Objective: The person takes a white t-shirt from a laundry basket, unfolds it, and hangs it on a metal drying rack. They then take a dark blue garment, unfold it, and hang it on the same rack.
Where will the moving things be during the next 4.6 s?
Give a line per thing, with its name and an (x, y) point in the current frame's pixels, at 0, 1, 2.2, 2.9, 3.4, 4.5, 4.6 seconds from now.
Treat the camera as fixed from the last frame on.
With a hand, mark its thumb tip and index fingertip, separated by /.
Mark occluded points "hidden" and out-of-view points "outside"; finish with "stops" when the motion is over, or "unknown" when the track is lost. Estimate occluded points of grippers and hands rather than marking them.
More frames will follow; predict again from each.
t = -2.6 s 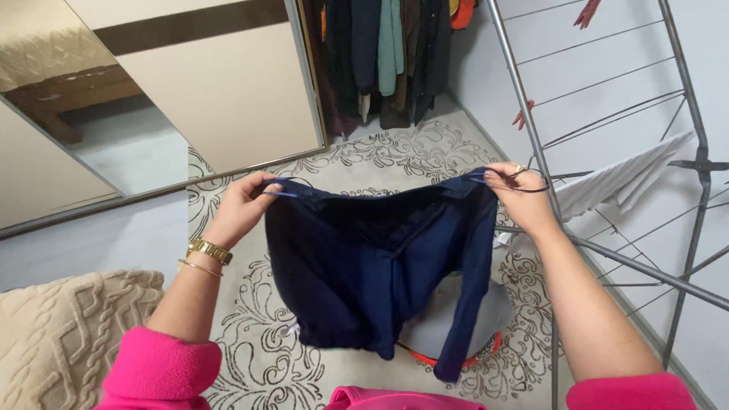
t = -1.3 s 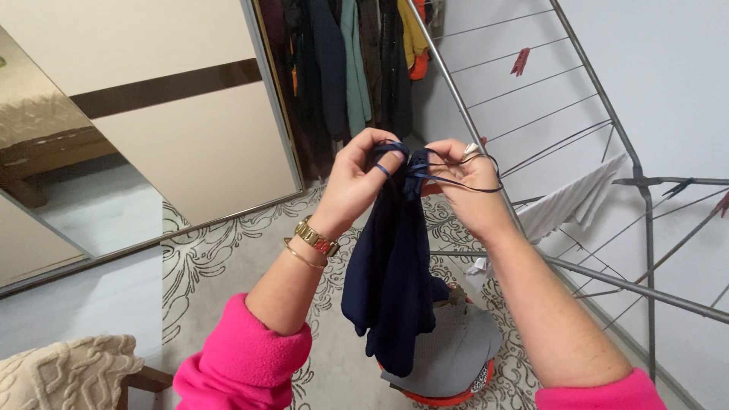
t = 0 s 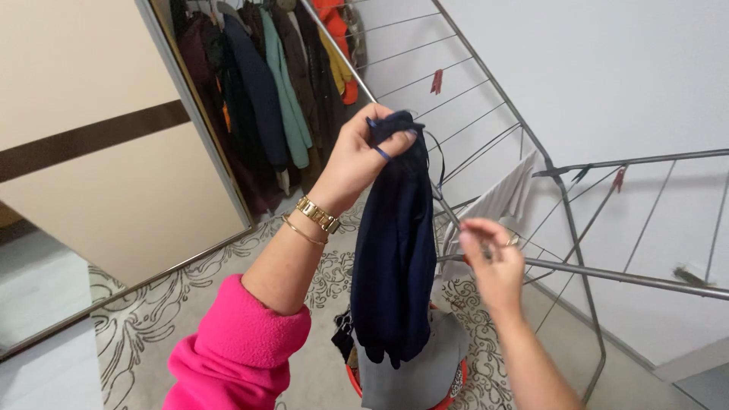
dark blue garment: (394, 245) (457, 198) (493, 103) (492, 64) (459, 87) (426, 159) (424, 166)
left hand: (415, 135)/(403, 126) (522, 45)/(506, 43) outside outside/(423, 4) (413, 31)/(403, 37) (392, 92)/(384, 92) (393, 96)/(384, 96)
right hand: (460, 234)/(465, 222) (412, 247)/(455, 228) (509, 135)/(512, 112) (509, 83)/(504, 83) (486, 103)/(480, 86) (441, 180)/(456, 183) (446, 183)/(439, 175)

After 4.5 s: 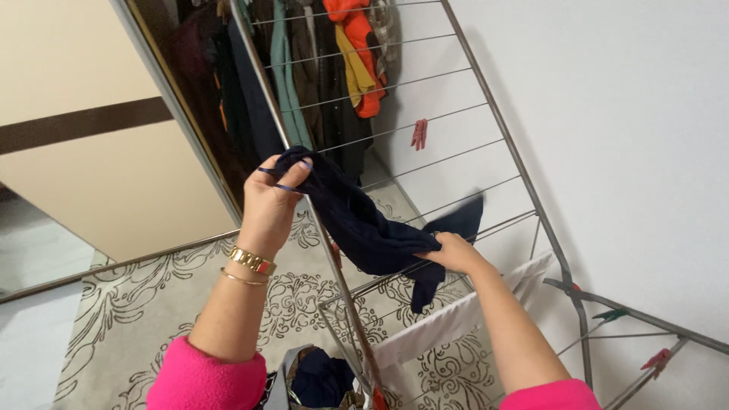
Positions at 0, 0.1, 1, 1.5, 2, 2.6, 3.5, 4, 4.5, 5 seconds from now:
dark blue garment: (376, 239) (372, 246) (369, 270) (372, 275) (377, 269) (400, 274) (427, 246) (435, 240) (461, 232) (508, 252)
left hand: (314, 163)/(305, 160) (320, 165)/(311, 161) (378, 221)/(376, 213) (383, 222)/(378, 215) (377, 216)/(380, 192) (357, 226)/(360, 213) (343, 222)/(351, 215) (352, 210)/(360, 202) (392, 208)/(399, 201) (454, 293)/(469, 289)
right hand: (411, 251)/(432, 257) (415, 258)/(416, 241) (388, 211)/(382, 201) (401, 202)/(397, 199) (406, 214)/(407, 198) (495, 190)/(487, 181) (570, 168)/(565, 162) (581, 157)/(579, 150) (643, 153)/(643, 139) (684, 214)/(688, 209)

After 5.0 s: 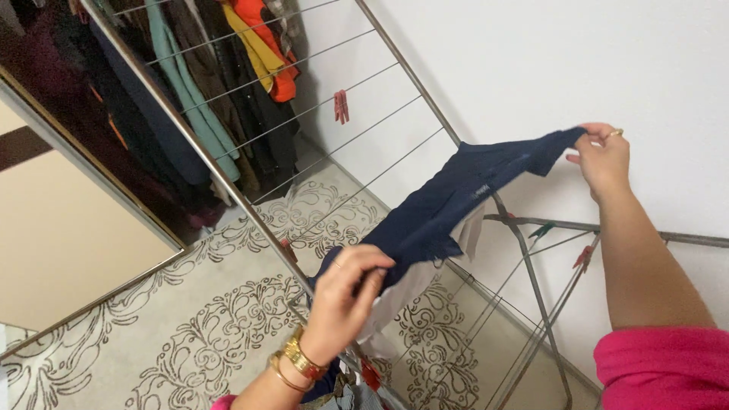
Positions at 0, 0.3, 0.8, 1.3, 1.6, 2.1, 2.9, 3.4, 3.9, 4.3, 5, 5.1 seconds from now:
dark blue garment: (433, 211) (435, 234) (436, 247) (416, 243) (408, 236) (404, 244) (385, 265) (404, 247) (402, 243) (403, 246) (398, 259) (402, 253)
left hand: (377, 271)/(389, 263) (427, 319)/(444, 314) (432, 344)/(444, 344) (376, 305)/(385, 300) (344, 287)/(347, 283) (337, 290)/(341, 287) (284, 306)/(286, 303) (266, 329)/(267, 326) (254, 331)/(257, 329) (295, 320)/(298, 315) (306, 293)/(332, 285) (309, 289)/(338, 286)
right hand: (575, 133)/(577, 128) (597, 180)/(596, 175) (580, 218)/(581, 217) (520, 184)/(518, 181) (487, 173)/(484, 168) (466, 180)/(464, 181) (393, 227)/(390, 220) (323, 273)/(340, 260) (336, 256)/(343, 251) (360, 258)/(357, 257) (381, 283)/(376, 281) (383, 282)/(381, 280)

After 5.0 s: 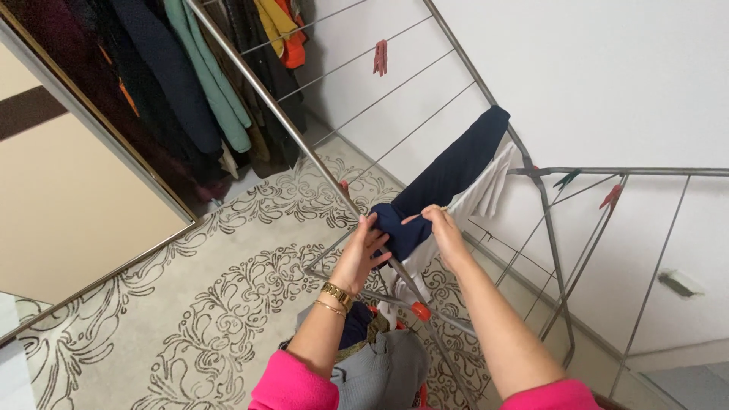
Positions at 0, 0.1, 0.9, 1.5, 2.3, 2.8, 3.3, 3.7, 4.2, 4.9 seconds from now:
dark blue garment: (439, 188) (441, 184) (435, 189) (434, 188) (431, 186) (435, 178) (434, 171) (418, 188) (419, 179) (436, 162)
left hand: (363, 213)/(377, 216) (364, 211)/(381, 217) (399, 255)/(413, 252) (370, 254)/(388, 257) (355, 248)/(361, 245) (382, 237)/(376, 227) (388, 224)/(391, 232) (370, 219)/(367, 232) (373, 227)/(363, 221) (383, 221)/(371, 208)
right hand: (421, 212)/(415, 213) (422, 212)/(418, 213) (400, 232)/(405, 238) (430, 229)/(432, 220) (396, 238)/(392, 217) (416, 201)/(404, 191) (414, 202)/(399, 185) (429, 196)/(412, 169) (422, 199)/(402, 175) (417, 199)/(395, 178)

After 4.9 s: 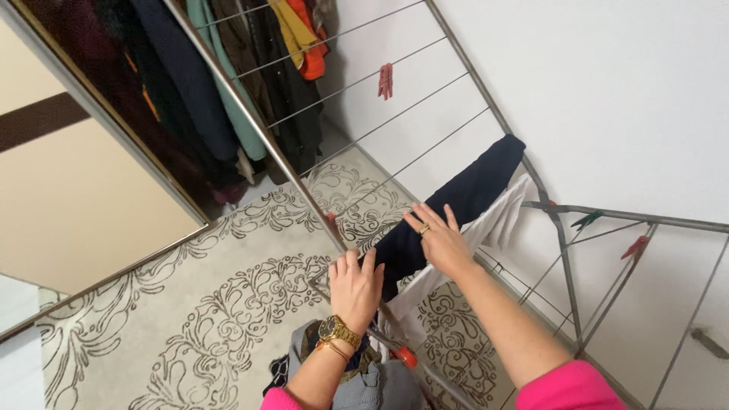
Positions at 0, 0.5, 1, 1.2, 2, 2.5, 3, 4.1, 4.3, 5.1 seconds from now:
dark blue garment: (447, 203) (455, 200) (472, 191) (469, 194) (465, 196) (467, 197) (471, 193) (465, 194) (469, 191) (473, 195)
left hand: (383, 266)/(371, 251) (441, 230)/(435, 204) (466, 215)/(459, 183) (463, 219)/(455, 186) (472, 210)/(462, 178) (470, 217)/(465, 183) (471, 220)/(462, 184) stops
right hand: (424, 239)/(401, 215) (481, 204)/(471, 182) (510, 178)/(510, 157) (514, 171)/(513, 151) (507, 157)/(508, 154) (508, 151)/(508, 152) (556, 157)/(555, 158) (509, 148)/(507, 151) (528, 141)/(526, 143) (574, 175)/(564, 178)

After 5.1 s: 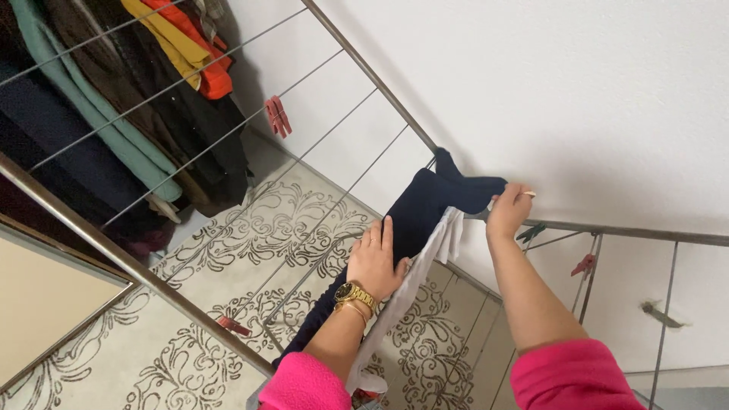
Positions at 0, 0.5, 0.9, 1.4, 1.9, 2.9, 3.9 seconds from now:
dark blue garment: (406, 225) (402, 221) (398, 219) (398, 224) (396, 227) (372, 263) (350, 287)
left hand: (407, 262)/(388, 218) (407, 263)/(388, 216) (403, 259)/(386, 215) (392, 251)/(382, 220) (387, 258)/(377, 223) (384, 303)/(348, 263) (329, 356)/(297, 324)
right hand: (513, 185)/(503, 188) (469, 167)/(467, 172) (456, 162)/(457, 166) (425, 181)/(424, 175) (438, 155)/(440, 150) (396, 218)/(392, 187) (354, 265)/(346, 234)

